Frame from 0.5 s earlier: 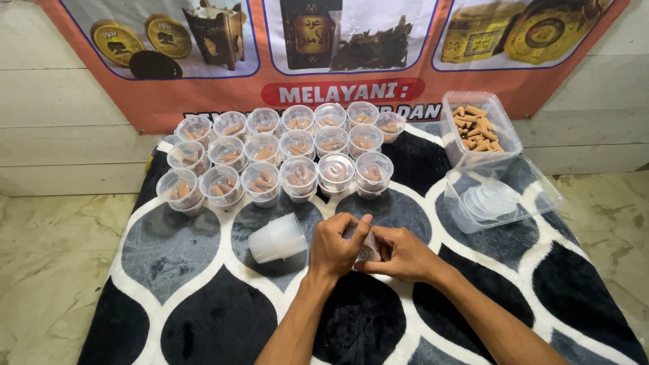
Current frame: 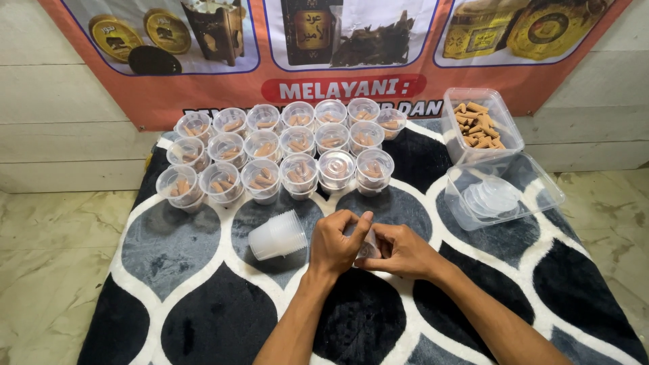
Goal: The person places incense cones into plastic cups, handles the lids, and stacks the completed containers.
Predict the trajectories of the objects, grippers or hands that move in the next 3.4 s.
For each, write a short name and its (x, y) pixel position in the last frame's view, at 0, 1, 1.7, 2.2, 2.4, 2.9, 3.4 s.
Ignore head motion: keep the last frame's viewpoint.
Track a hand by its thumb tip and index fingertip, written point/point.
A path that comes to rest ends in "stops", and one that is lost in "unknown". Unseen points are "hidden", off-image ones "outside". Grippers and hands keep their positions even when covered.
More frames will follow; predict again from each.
clear lidded plastic cup of incense cones: (365, 245) (365, 245) (364, 245) (365, 244) (364, 244) (362, 233) (363, 234)
left hand: (371, 212)/(359, 234) (371, 212)/(358, 233) (371, 212)/(359, 234) (367, 213)/(357, 235) (368, 212)/(356, 234) (359, 203)/(348, 232) (371, 204)/(368, 219)
right hand: (356, 265)/(376, 254) (357, 264)/(376, 253) (357, 264)/(376, 254) (355, 264)/(375, 254) (354, 263)/(374, 253) (360, 252)/(364, 236) (357, 259)/(372, 202)

